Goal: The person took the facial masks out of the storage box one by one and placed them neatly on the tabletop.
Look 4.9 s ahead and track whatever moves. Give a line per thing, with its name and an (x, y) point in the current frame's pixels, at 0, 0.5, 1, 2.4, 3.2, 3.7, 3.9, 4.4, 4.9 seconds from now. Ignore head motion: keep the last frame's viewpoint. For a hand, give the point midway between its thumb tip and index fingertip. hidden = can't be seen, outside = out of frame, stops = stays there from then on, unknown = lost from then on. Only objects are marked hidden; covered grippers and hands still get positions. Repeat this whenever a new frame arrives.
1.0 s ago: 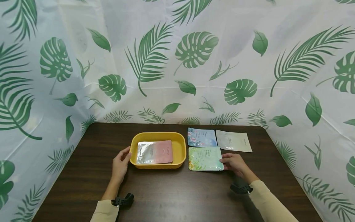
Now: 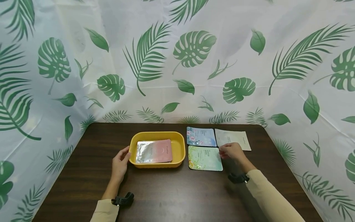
right hand: (225, 148) (214, 138) (201, 132) (174, 149) (173, 148) (172, 147) (172, 146) (175, 144) (180, 141)

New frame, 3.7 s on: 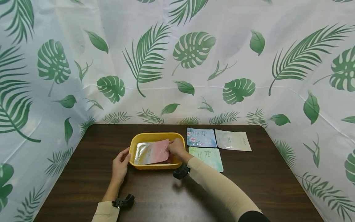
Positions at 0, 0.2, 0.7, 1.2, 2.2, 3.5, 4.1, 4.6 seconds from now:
pink and silver facial mask packet: (152, 152) (152, 152) (154, 151) (158, 150) (175, 143) (211, 143) (226, 148) (230, 152)
right hand: (172, 148) (172, 147) (175, 145) (180, 142) (196, 136) (236, 138) (251, 145) (257, 152)

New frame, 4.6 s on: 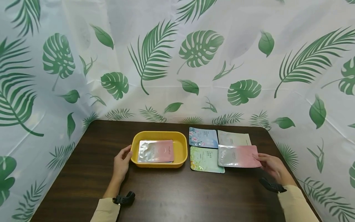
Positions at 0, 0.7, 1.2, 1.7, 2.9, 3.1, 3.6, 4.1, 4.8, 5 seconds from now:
pink and silver facial mask packet: (239, 156) (244, 163) (252, 166) stops
right hand: (260, 155) (265, 161) (265, 156) (246, 142) (218, 130) (213, 129) (202, 129) (191, 131) (181, 136) (178, 138)

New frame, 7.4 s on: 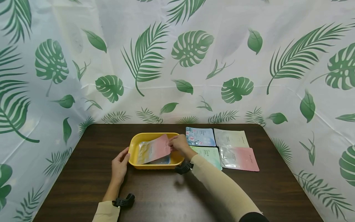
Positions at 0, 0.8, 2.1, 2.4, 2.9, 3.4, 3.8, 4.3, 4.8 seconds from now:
pink and silver facial mask packet: (154, 150) (159, 147) (182, 147) (191, 150) (204, 159) (205, 172) (207, 181) (208, 183) (204, 185)
right hand: (174, 143) (181, 140) (205, 141) (214, 145) (227, 156) (229, 168) (229, 177) (233, 182) (233, 169)

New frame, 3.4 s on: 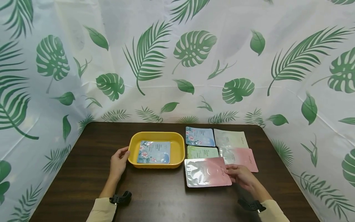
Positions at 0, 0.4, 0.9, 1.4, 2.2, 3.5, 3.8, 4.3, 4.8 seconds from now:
pink and silver facial mask packet: (207, 172) (209, 181) (210, 182) (207, 187) stops
right hand: (229, 168) (228, 177) (232, 183) (233, 169) (212, 142) (180, 136) (177, 140) (173, 145) (172, 150)

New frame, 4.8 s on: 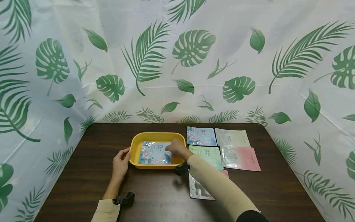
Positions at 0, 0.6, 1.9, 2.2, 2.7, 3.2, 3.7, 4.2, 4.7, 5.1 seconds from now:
blue floral facial mask packet: (155, 153) (152, 154) (152, 151) (152, 152) (157, 149) (161, 146) (170, 142) (184, 141) (199, 143) (210, 146)
right hand: (173, 150) (170, 151) (170, 148) (170, 148) (175, 143) (179, 141) (190, 138) (204, 137) (220, 139) (232, 143)

